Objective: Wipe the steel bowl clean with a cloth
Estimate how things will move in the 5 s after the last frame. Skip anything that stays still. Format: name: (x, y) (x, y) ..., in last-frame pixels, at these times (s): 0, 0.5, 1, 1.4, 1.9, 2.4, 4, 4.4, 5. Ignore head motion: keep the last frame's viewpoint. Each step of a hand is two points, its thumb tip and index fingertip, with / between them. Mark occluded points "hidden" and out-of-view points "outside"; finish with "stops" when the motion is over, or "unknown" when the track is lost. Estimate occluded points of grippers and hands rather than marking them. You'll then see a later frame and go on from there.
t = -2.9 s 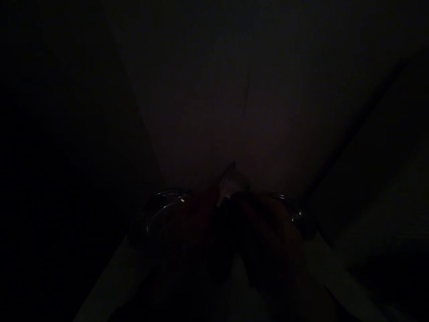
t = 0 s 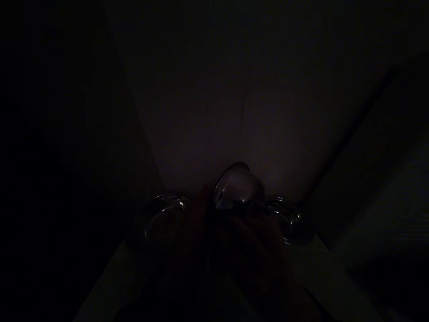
steel bowl: hidden hidden (241, 180) (242, 183) (244, 184) (245, 184) (237, 187) stops
dark cloth: (225, 229) (226, 225) (224, 223) (226, 227) (230, 233) (231, 236) (226, 236) (224, 236) (222, 237)
right hand: (231, 244)/(216, 230) (231, 244)/(218, 232) (234, 252)/(219, 237) (239, 232)/(229, 216) (240, 219)/(232, 199) (241, 214)/(233, 195) (239, 223)/(234, 205) (240, 226)/(233, 208) unknown

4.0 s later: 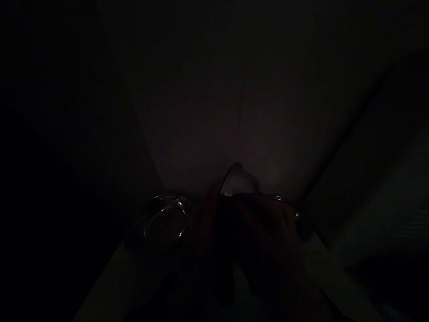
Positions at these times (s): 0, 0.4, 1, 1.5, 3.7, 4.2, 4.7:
left hand: (210, 194)/(215, 191) (212, 194)/(221, 200) (209, 193)/(218, 194) (212, 194)/(220, 203) (211, 192)/(215, 185) unknown

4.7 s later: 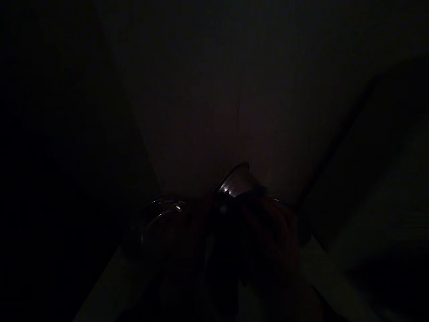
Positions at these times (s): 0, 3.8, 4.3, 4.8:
dark cloth: (228, 241) (261, 282) (244, 278) (236, 278)
right hand: (242, 229)/(237, 210) (273, 288)/(259, 264) outside/(237, 294) outside/(226, 306)

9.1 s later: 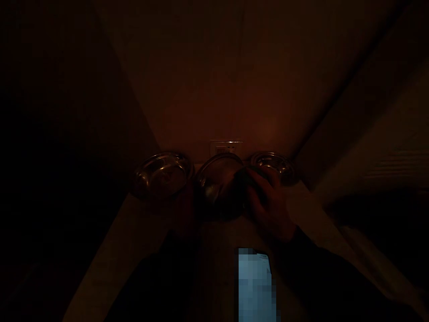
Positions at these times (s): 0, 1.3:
dark cloth: (245, 184) (233, 205)
left hand: (197, 184)/(200, 178) (204, 194)/(214, 197)
right hand: (250, 187)/(246, 169) (233, 215)/(224, 200)

